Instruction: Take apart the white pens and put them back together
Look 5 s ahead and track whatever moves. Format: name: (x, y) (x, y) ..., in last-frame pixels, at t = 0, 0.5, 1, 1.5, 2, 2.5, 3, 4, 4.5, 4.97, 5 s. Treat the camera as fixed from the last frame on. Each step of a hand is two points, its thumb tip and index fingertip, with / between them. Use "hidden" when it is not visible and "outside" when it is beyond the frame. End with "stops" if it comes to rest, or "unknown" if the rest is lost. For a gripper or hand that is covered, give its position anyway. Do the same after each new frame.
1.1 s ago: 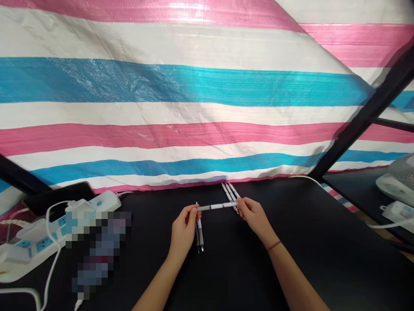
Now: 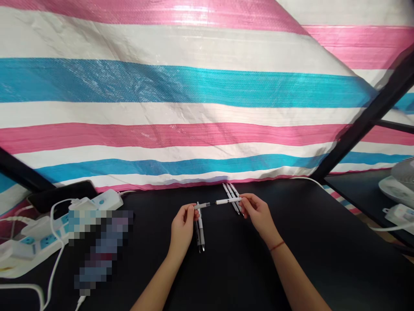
right hand: (242, 198)/(239, 198) (244, 196)/(243, 197) (247, 195)/(246, 196) (249, 194)/(247, 195) (240, 198)/(238, 203) (240, 198)/(239, 207) (238, 200)/(237, 204) (237, 202)/(238, 212) (238, 202)/(241, 214) (239, 202)/(244, 215) (240, 201)/(245, 215)

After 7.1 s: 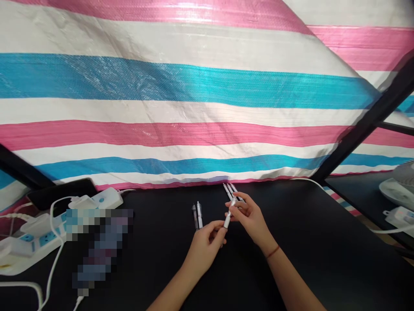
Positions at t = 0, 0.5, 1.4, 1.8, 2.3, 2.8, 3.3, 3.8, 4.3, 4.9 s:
white pen with grey grip: (227, 222) (228, 223) (228, 224) (228, 224) (229, 225) (229, 226) (216, 213) (228, 196) (244, 192) (246, 193)
left hand: (226, 229)/(229, 226) (227, 231)/(230, 224) (228, 233)/(230, 227) (227, 233)/(231, 227) (228, 233)/(231, 227) (228, 235)/(231, 227) (219, 225)/(218, 213) (212, 218)/(212, 210) (204, 216)/(209, 212) (203, 215)/(208, 212)
right hand: (232, 208)/(232, 197) (231, 208)/(230, 196) (232, 208)/(231, 198) (232, 207)/(231, 197) (233, 208)/(232, 198) (234, 208)/(233, 199) (228, 212)/(226, 205) (235, 211)/(233, 214) (254, 200)/(252, 202) (259, 200)/(255, 200)

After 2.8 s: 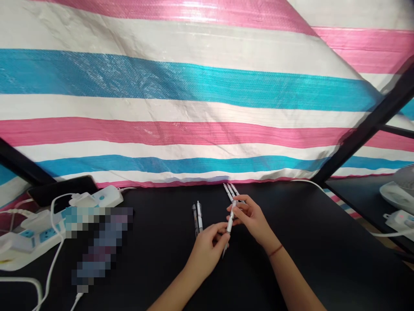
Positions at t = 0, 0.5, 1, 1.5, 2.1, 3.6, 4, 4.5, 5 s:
white pen with grey grip: (230, 226) (216, 213) (228, 196) (245, 193) (247, 194) (241, 203) stops
white pen with grey grip: (201, 221) (201, 221) (201, 221) (201, 221) (201, 221) (225, 230) (224, 228) (224, 218) (222, 217)
left hand: (228, 234)/(232, 227) (220, 224)/(218, 213) (212, 218)/(212, 210) (204, 215)/(209, 212) (203, 215)/(209, 211) (216, 223)/(216, 217) (213, 219)/(212, 227) (205, 212)/(208, 209) (204, 212)/(206, 208)
right hand: (234, 208)/(233, 199) (228, 212)/(226, 205) (235, 211)/(234, 215) (255, 201)/(252, 203) (259, 200)/(256, 201) (239, 205)/(239, 220) (240, 205)/(243, 219) (242, 202)/(239, 203) (244, 201)/(245, 214)

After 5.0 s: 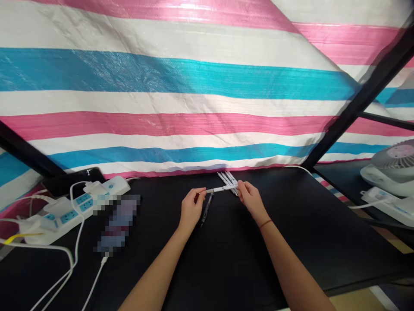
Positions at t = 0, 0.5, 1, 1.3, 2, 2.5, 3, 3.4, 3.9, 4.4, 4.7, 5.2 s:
white pen with grey grip: (219, 189) (220, 190) (220, 190) (220, 190) (225, 185) (227, 183) (224, 187) (221, 189) (220, 189) (220, 189) (221, 190) (233, 199)
left hand: (204, 193)/(206, 190) (204, 193)/(206, 190) (204, 193)/(206, 190) (204, 193)/(206, 190) (198, 188)/(201, 189) (196, 187)/(195, 185) (203, 190)/(204, 189) (204, 191)/(205, 189) (204, 191)/(204, 189) (203, 190)/(204, 189) (203, 190)/(205, 192) (229, 212)/(227, 205)
right hand: (238, 183)/(240, 194) (239, 183)/(240, 192) (238, 184)/(239, 189) (239, 184)/(240, 191) (247, 180)/(246, 182) (250, 179)/(248, 180) (245, 181)/(243, 181) (240, 183)/(239, 190) (239, 184)/(239, 188) (239, 184)/(239, 191) (234, 189)/(233, 187) (238, 184)/(240, 174)

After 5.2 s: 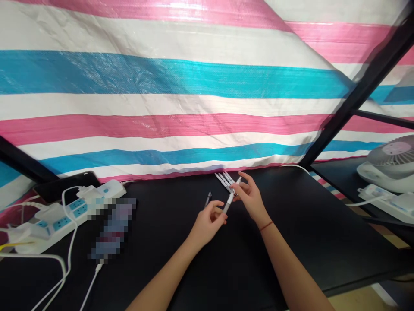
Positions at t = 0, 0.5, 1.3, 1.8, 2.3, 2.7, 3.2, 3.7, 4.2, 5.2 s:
white pen with grey grip: (230, 200) (229, 206) (224, 207) (227, 206) (228, 206) (228, 206) (227, 208) (228, 208) (228, 208) (204, 197)
left hand: (226, 214)/(225, 207) (233, 217)/(234, 212) (232, 216)/(232, 213) (233, 217)/(232, 215) (232, 217)/(232, 214) (231, 216)/(232, 214) (231, 217)/(231, 214) (232, 217)/(232, 215) (232, 217)/(233, 214) (215, 204)/(215, 202)
right hand: (235, 185)/(238, 175) (228, 191)/(230, 186) (227, 192)/(229, 185) (226, 192)/(228, 185) (227, 191)/(229, 184) (227, 192)/(230, 186) (228, 192)/(229, 186) (228, 192)/(230, 187) (229, 192)/(231, 187) (223, 204)/(215, 200)

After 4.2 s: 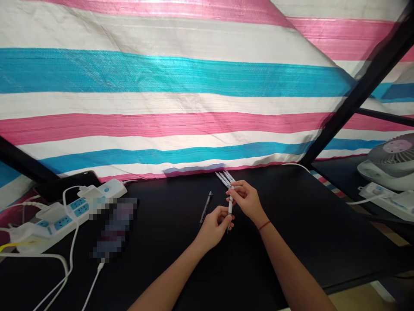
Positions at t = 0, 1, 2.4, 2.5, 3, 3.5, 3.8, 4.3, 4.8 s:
white pen with grey grip: (230, 207) (206, 196) (239, 182) (237, 178) stops
dark translucent pen: (206, 208) (206, 208) (205, 201) (207, 199) (218, 199) (217, 196) (219, 193) (219, 191) (221, 190)
left hand: (233, 215)/(234, 212) (216, 203)/(216, 201) (204, 204)/(205, 200) (206, 203)/(208, 199) (213, 203)/(214, 202) (210, 201)/(211, 205) (208, 197)/(211, 196) (205, 195)/(208, 195) (204, 195)/(208, 195)
right hand: (230, 191)/(232, 186) (224, 202)/(216, 199) (244, 186)/(242, 186) (242, 185)/(240, 184) (232, 187)/(238, 200) (232, 190)/(232, 195) (233, 189)/(231, 186) (237, 186)/(235, 189) (239, 184)/(238, 189)

